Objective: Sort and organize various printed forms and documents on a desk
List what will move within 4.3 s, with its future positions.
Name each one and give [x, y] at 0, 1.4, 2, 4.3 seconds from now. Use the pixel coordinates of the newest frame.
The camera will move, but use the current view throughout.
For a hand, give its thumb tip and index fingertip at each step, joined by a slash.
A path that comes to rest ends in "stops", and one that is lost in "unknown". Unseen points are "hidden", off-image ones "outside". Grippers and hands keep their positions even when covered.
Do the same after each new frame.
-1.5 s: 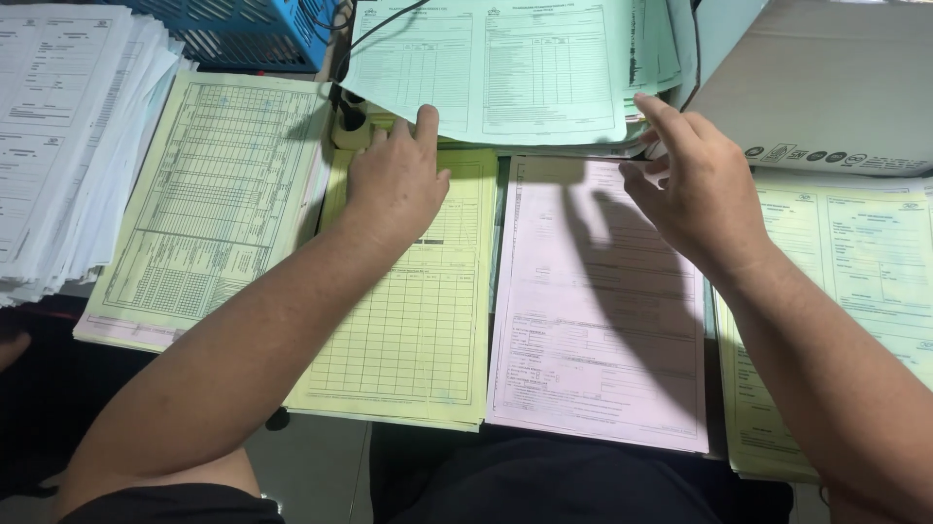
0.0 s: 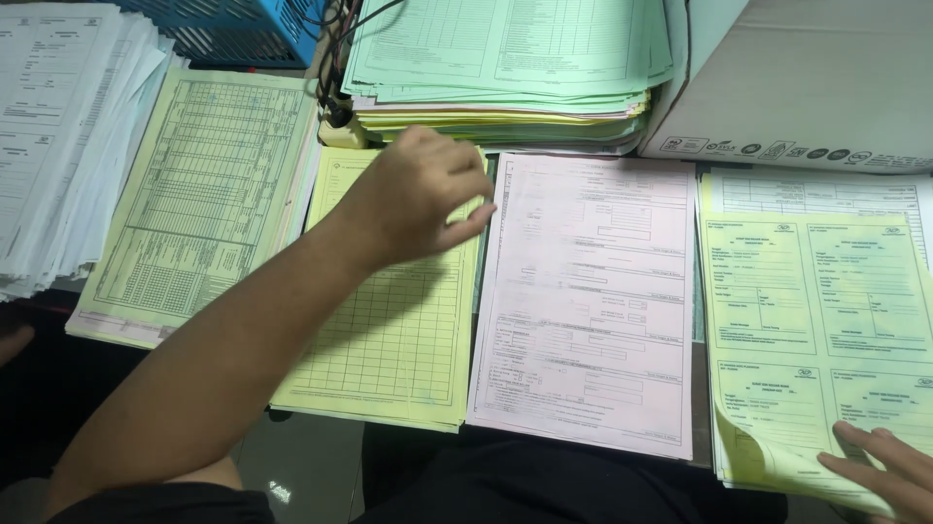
yellow four-panel form: [819, 354] [406, 284] [377, 277] [392, 278]
white checklist sheet: [816, 195] [816, 195] [816, 195] [827, 366]
left hand: [493, 206]/[483, 196] [325, 386]/[353, 359] [293, 409]/[323, 359] [581, 410]/[587, 370]
right hand: outside/[827, 450] [603, 410]/[588, 364] [805, 430]/[787, 375] outside

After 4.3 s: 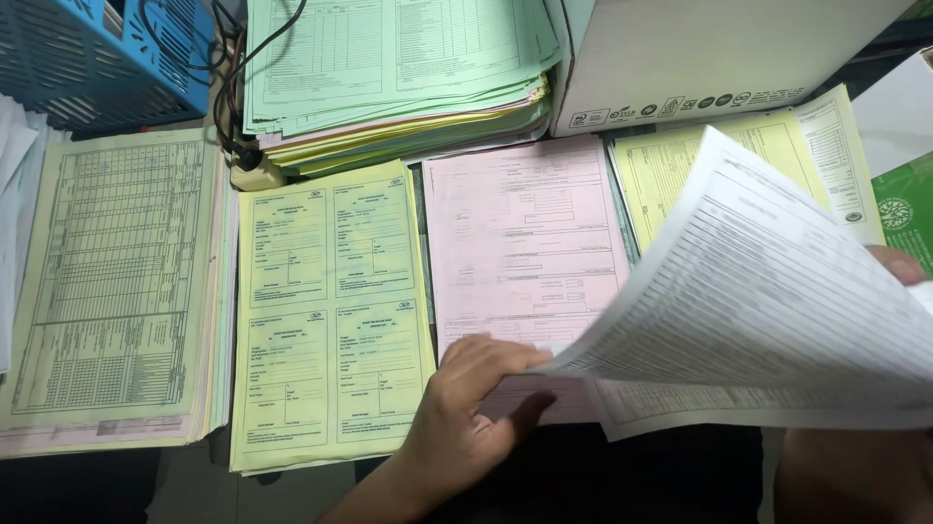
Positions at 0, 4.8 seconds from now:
left hand: [551, 398]/[547, 357] [524, 452]/[536, 398]

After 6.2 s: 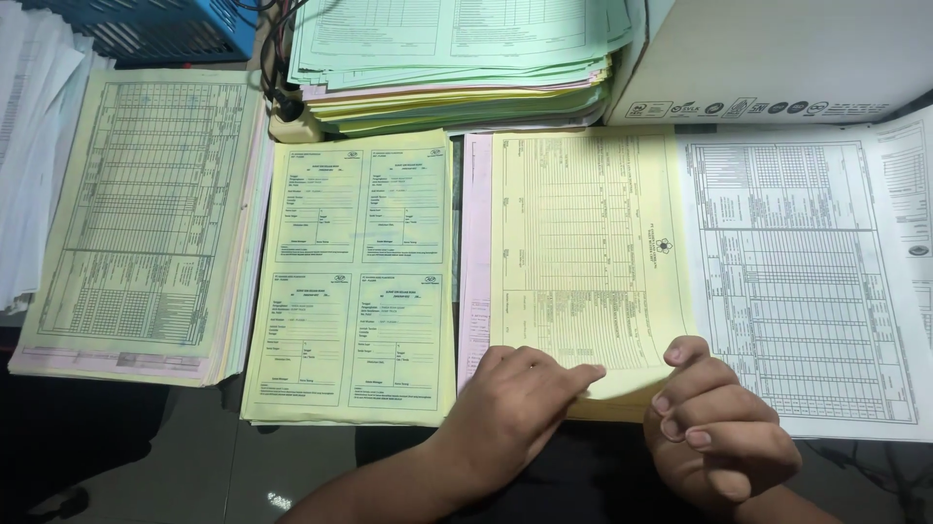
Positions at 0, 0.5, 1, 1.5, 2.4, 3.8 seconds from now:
yellow form with flower logo: [590, 262] [484, 292] [348, 277] [354, 285] [363, 264] [363, 264]
left hand: [572, 396]/[598, 370] [452, 428]/[468, 418] [291, 430]/[312, 407] [307, 441]/[340, 433] [465, 406]/[446, 341] [455, 375]/[446, 353]
right hand: [738, 490]/[696, 446] [634, 455]/[631, 448] [559, 397]/[552, 379] [564, 395]/[542, 372] [683, 401]/[662, 355] [889, 454]/[901, 404]

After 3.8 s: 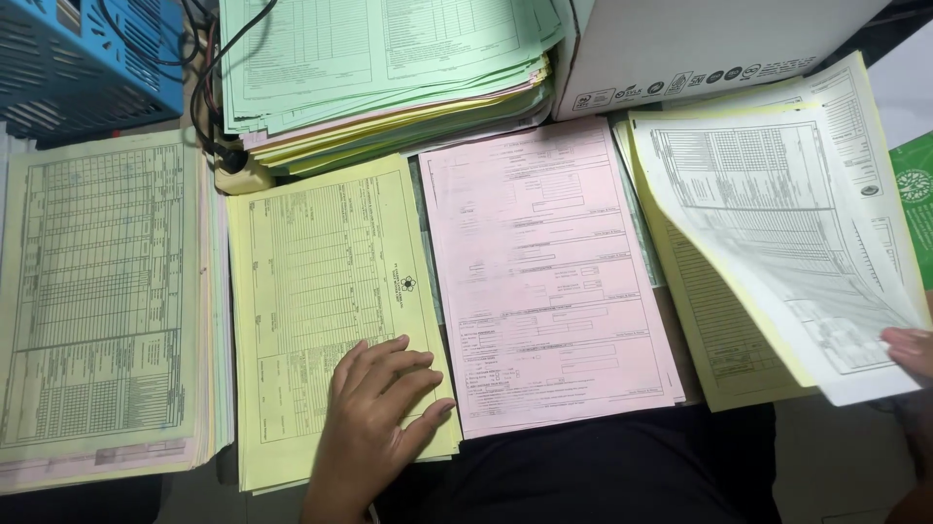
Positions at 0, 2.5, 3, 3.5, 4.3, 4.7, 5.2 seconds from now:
yellow form with flower logo: hidden [759, 240] [759, 240] [759, 240] [737, 215] [606, 257] [490, 301]
left hand: [451, 405]/[438, 384] [451, 394]/[445, 370] [451, 392]/[445, 372] [452, 383]/[440, 371] [448, 383]/[439, 364] [445, 373]/[432, 358] [448, 366]/[423, 306]

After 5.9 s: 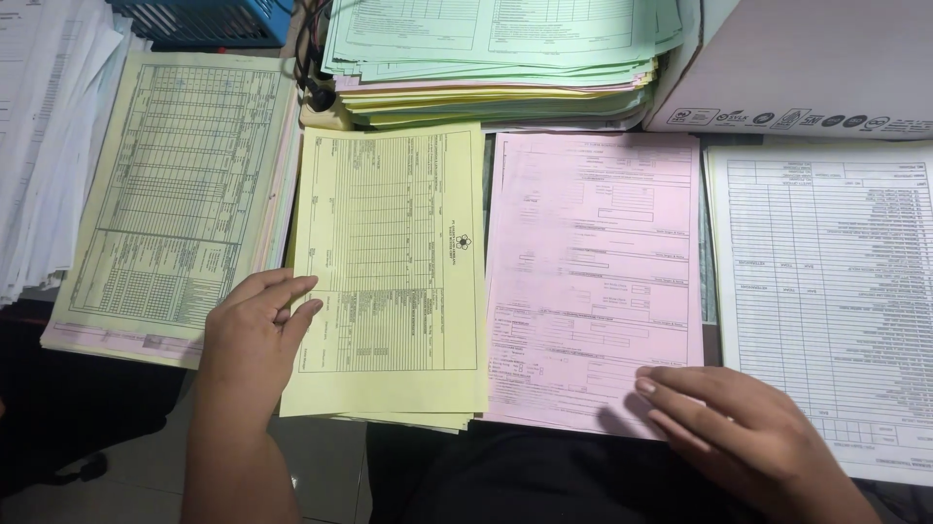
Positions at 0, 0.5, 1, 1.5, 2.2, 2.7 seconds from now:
white checklist sheet: [831, 298] [831, 298] [901, 290] [876, 280] [771, 354] [676, 319]
left hand: [315, 307]/[312, 281] [448, 364]/[457, 321] [503, 401]/[485, 367] [505, 397]/[494, 346] [473, 348]/[512, 345] [553, 372]/[549, 338]
right hand: [663, 435]/[642, 390] [833, 464]/[839, 384] [870, 479]/[842, 445] outside outside [639, 483]/[635, 389]

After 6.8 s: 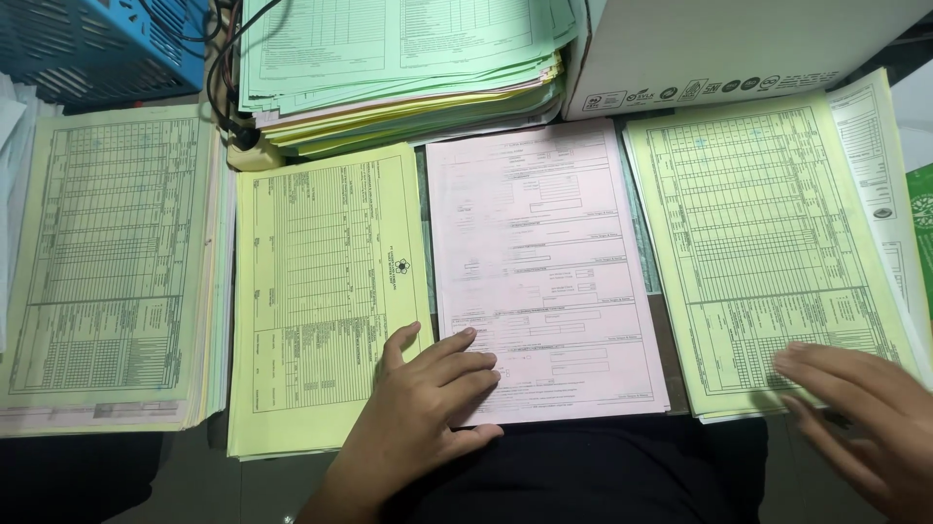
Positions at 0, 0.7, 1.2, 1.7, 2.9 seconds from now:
yellow-green grid table form: [765, 255] [766, 276] [755, 269] [786, 323] [321, 298]
left hand: [503, 434]/[495, 383] [507, 431]/[497, 384] [509, 421]/[500, 378] [506, 411]/[495, 382] [290, 356]/[264, 321]
right hand: [795, 410]/[778, 358] [792, 430]/[748, 389] [846, 415]/[816, 371] [891, 454]/[904, 410] [736, 410]/[718, 339]

